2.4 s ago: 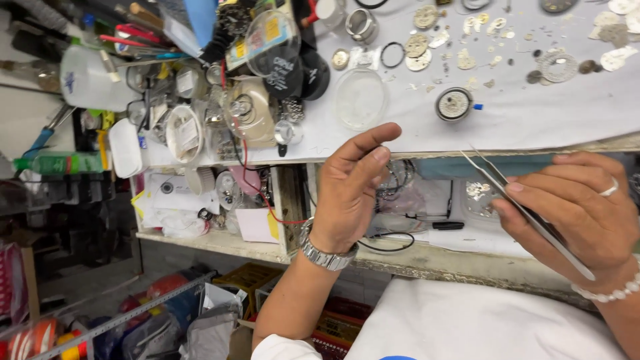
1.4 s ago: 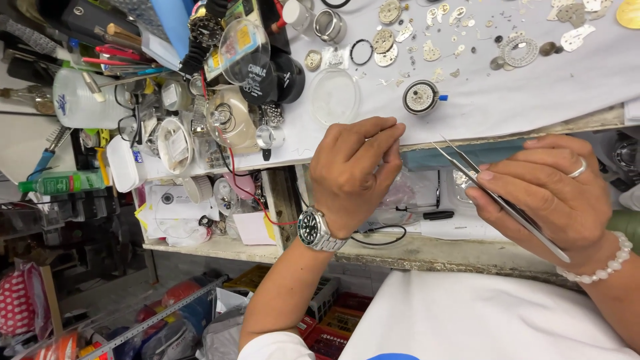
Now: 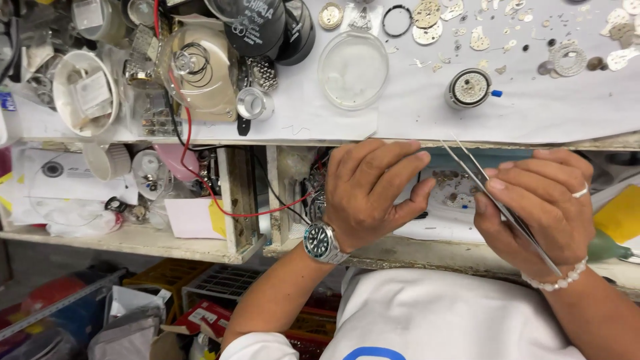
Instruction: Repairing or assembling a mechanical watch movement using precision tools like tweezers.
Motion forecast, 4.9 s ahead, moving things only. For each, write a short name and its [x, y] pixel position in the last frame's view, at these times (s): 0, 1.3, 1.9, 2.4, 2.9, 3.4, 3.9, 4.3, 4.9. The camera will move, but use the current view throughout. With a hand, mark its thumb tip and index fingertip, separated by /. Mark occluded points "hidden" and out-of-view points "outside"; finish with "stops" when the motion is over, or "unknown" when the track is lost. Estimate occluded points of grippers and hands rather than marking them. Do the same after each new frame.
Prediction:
steel tweezers: [502, 208] outside outside [525, 208] [495, 188] [494, 187] [486, 187] [516, 194] [521, 195]
left hand: [431, 173]/[425, 158] outside outside [402, 139]/[408, 125] [398, 159]/[380, 175] [407, 157]/[402, 149] [415, 158]/[405, 132] [433, 159]/[419, 117] [457, 187]/[445, 118]
right hand: [483, 195]/[494, 189] outside outside [501, 191]/[513, 185] [480, 170]/[484, 174] [479, 168]/[482, 172] [474, 182]/[467, 173] [494, 179]/[502, 175] [496, 183]/[511, 176]

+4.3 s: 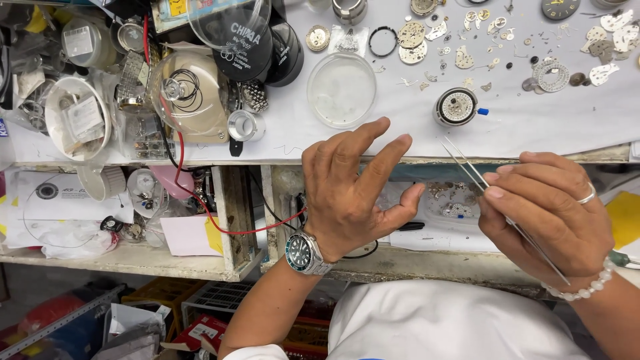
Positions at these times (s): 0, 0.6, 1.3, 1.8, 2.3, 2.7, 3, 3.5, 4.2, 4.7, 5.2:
steel tweezers: [505, 212] [511, 212] [517, 213] [520, 215] [517, 214] [493, 205] [488, 201] [486, 199] [477, 204] [535, 234] outside
left hand: [422, 179]/[407, 139] [447, 207]/[432, 140] [457, 215]/[437, 127] [416, 123]/[434, 129] [422, 130]/[428, 134] [434, 209]/[421, 202] [421, 202]/[411, 197] [421, 200]/[413, 193] [424, 203]/[416, 196] [439, 213]/[429, 203] outside
right hand: [483, 197]/[491, 193] [486, 199]/[500, 194] [494, 202]/[506, 194] [495, 198]/[510, 195] [492, 199]/[507, 195] [476, 185]/[482, 186] [471, 182]/[476, 183] [472, 180]/[473, 181] [465, 197]/[456, 195] [519, 222]/[523, 216] outside

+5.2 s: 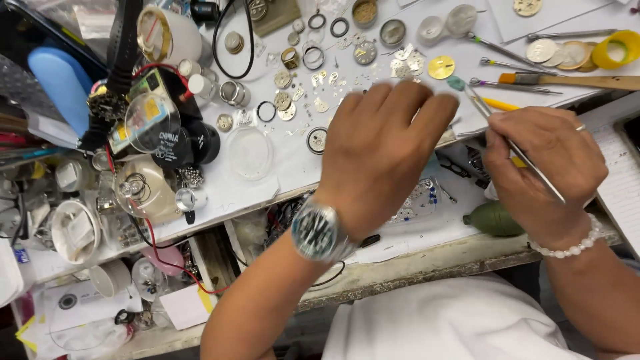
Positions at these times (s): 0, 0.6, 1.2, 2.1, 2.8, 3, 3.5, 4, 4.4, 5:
steel tweezers: [514, 145] [520, 144] [457, 232] [258, 213] [240, 273] [231, 300] [257, 232] [260, 212] stops
yellow-handled oiler pin: [503, 106] [503, 106] [503, 106] [492, 69] [483, 36] [471, 36] [460, 27] [459, 25] [461, 26] [392, 113]
left hand: [424, 100]/[437, 114] [459, 64]/[459, 89] [436, 228]/[450, 205] [268, 219]/[267, 201] [242, 251]/[260, 246] [149, 316]/[159, 300] [269, 238]/[259, 218] [268, 212]/[259, 201] [269, 210]/[260, 197] [264, 212]/[259, 198]
right hand: [498, 120]/[497, 124] [503, 120]/[498, 120] [437, 238]/[454, 235] unknown

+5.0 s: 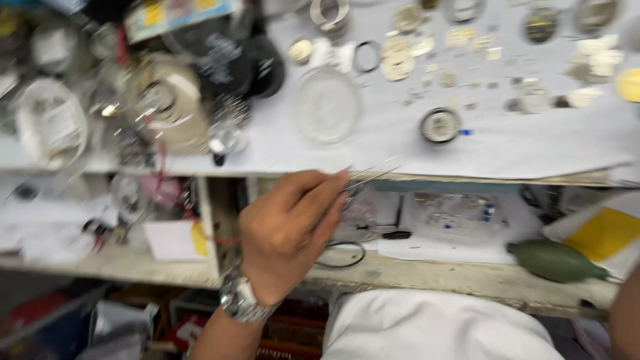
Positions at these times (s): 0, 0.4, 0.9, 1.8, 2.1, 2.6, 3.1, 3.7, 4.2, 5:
yellow-handled oiler pin: [566, 124] [478, 174] [452, 166] [438, 167] [436, 167] [438, 173] stops
left hand: [339, 191]/[343, 175] [339, 182]/[346, 171] [337, 177]/[352, 171] stops

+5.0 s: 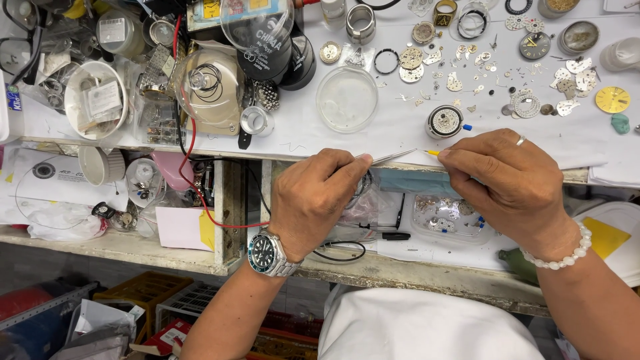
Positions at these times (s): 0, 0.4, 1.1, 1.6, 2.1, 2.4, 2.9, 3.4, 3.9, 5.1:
steel tweezers: [360, 166] [360, 165] [361, 166] [360, 166] [359, 166] [354, 170] [380, 213] [563, 245] [450, 212] [441, 205]
yellow-handled oiler pin: [439, 153] [439, 153] [439, 154] [439, 153] [448, 153] [483, 162] outside hidden hidden hidden
left hand: [356, 161]/[366, 159] [355, 161]/[366, 157] [355, 161]/[366, 158] [352, 160]/[367, 157] [352, 161]/[367, 155] [351, 163]/[362, 156] [389, 227]/[392, 201] [458, 265]/[437, 209] [411, 200]/[405, 169] [407, 197]/[404, 170]
right hand: [450, 157]/[445, 156] [450, 157]/[445, 157] [451, 157]/[445, 157] [452, 155]/[445, 157] [464, 150]/[455, 157] [484, 162]/[491, 165] unknown

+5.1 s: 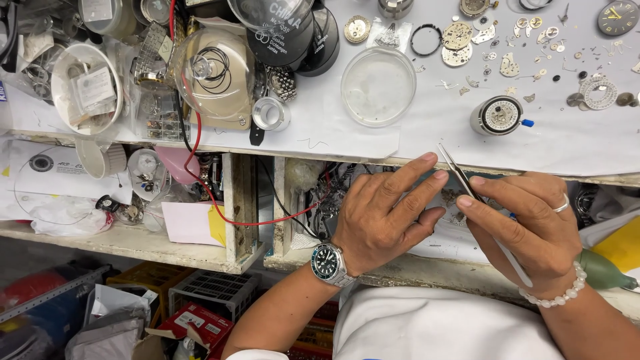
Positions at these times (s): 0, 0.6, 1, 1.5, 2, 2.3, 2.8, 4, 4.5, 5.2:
steel tweezers: [485, 215] [492, 216] [491, 215] [491, 214] [496, 218] [511, 222] [511, 219] stops
left hand: [443, 204]/[443, 175] [447, 203]/[449, 173] [448, 201]/[454, 173] [448, 201]/[454, 173] [449, 200]/[457, 173] [457, 206]/[466, 176] [462, 204]/[471, 175] [456, 198]/[469, 173] stops
right hand: [472, 197]/[465, 201] [478, 195]/[481, 196] [476, 194]/[478, 194] [475, 192]/[477, 192] [480, 195]/[482, 195] [502, 198]/[501, 203] [498, 195]/[501, 199] [496, 194]/[498, 198] stops

